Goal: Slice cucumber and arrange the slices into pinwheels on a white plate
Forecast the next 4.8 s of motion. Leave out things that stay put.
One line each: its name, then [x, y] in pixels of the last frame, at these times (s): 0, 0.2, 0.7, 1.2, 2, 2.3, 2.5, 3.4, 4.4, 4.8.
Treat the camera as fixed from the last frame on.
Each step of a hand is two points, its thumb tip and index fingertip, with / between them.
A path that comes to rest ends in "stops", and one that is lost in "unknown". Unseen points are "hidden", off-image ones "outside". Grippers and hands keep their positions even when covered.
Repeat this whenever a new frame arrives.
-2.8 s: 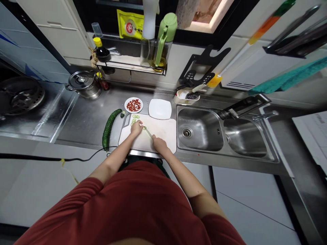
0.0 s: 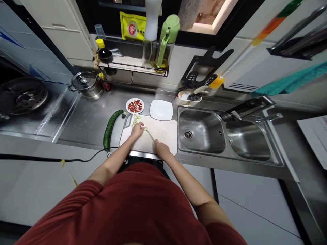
kitchen knife: [152, 138] [152, 138] [152, 139] [154, 141] [162, 137] stops
thin cucumber slice: [146, 129] [145, 129] [145, 129] [146, 130] [143, 130] [136, 127] [134, 126] [134, 126] hidden hidden
thin cucumber slice: hidden hidden hidden hidden hidden hidden hidden hidden [140, 117] [145, 125]
left hand: [143, 128]/[144, 126] [145, 130]/[146, 128] [145, 130]/[145, 128] [145, 130]/[146, 129] [142, 131]/[143, 130] [136, 128]/[135, 128] [134, 127]/[133, 127] [133, 127]/[133, 127] [138, 119]/[139, 117] [143, 123]/[145, 122]
right hand: [159, 147]/[156, 143] [159, 147]/[156, 143] [159, 148]/[156, 144] [160, 149]/[158, 146] [165, 144]/[165, 142] [166, 144]/[166, 142] stops

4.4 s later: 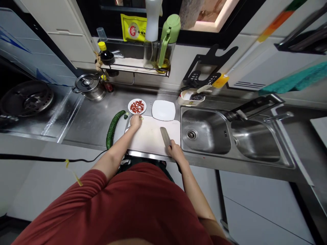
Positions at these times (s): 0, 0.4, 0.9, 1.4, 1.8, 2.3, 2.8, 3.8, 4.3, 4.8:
kitchen knife: [167, 139] [166, 139] [158, 139] [154, 139] stops
thin cucumber slice: [142, 118] [147, 125] [147, 130] stops
left hand: [140, 120]/[141, 118] [145, 124]/[147, 123] [147, 127]/[148, 126] stops
right hand: [170, 146]/[169, 144] [169, 146]/[169, 144] [162, 147]/[162, 144] [159, 147]/[158, 144] [159, 147]/[157, 144] [159, 148]/[156, 144] [158, 146]/[156, 142] [158, 147]/[156, 143] [159, 150]/[157, 146] [159, 147]/[156, 143]

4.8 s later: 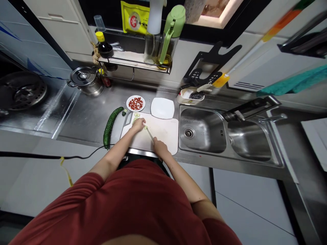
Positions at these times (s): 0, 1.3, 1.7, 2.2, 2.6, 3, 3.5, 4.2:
kitchen knife: [152, 137] [151, 136] [152, 138] [151, 135] [152, 136] [152, 138] [157, 139] [163, 135]
right hand: [157, 145]/[154, 141] [157, 145]/[154, 140] [158, 147]/[156, 143] [157, 143]/[154, 139] [157, 145]/[155, 141] [158, 147]/[156, 142] [161, 146]/[161, 143] [165, 143]/[166, 141]

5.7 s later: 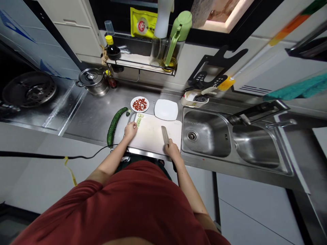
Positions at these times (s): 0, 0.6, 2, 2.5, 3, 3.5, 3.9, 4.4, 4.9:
kitchen knife: [166, 137] [165, 137] [165, 138] [157, 137] [156, 136] [155, 136] [154, 134] stops
thin cucumber slice: hidden [141, 117] [149, 127] stops
left hand: [135, 127]/[137, 126] [141, 117]/[140, 115] [149, 125]/[152, 126] [146, 125]/[148, 124] stops
right hand: [168, 145]/[168, 143] [168, 146]/[169, 143] [168, 147]/[168, 145] [162, 146]/[162, 144] [161, 145]/[160, 143] [161, 146]/[159, 143] [160, 143]/[158, 140] stops

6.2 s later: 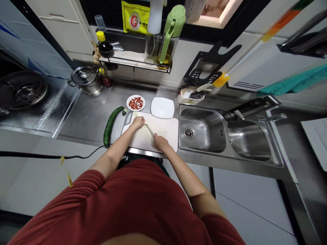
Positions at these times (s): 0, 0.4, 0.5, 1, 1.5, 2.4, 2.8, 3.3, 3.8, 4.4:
kitchen knife: [151, 132] [152, 133] [152, 133] [152, 133] [153, 135] [152, 133] [153, 136] [154, 138] [161, 133] [163, 132]
left hand: [144, 124]/[144, 123] [144, 124]/[144, 122] [144, 124]/[144, 122] [144, 124]/[144, 123] [143, 124]/[144, 122] [143, 123]/[145, 122] [143, 125]/[146, 124] [144, 126]/[146, 124] [145, 126]/[146, 125] [140, 127]/[139, 127]
right hand: [158, 141]/[155, 138] [158, 141]/[155, 138] [158, 141]/[155, 138] [158, 141]/[155, 138] [159, 144]/[157, 141] [158, 141]/[155, 138] [159, 144]/[157, 141] [160, 147]/[158, 144] [164, 142]/[164, 141] [165, 141]/[166, 140]

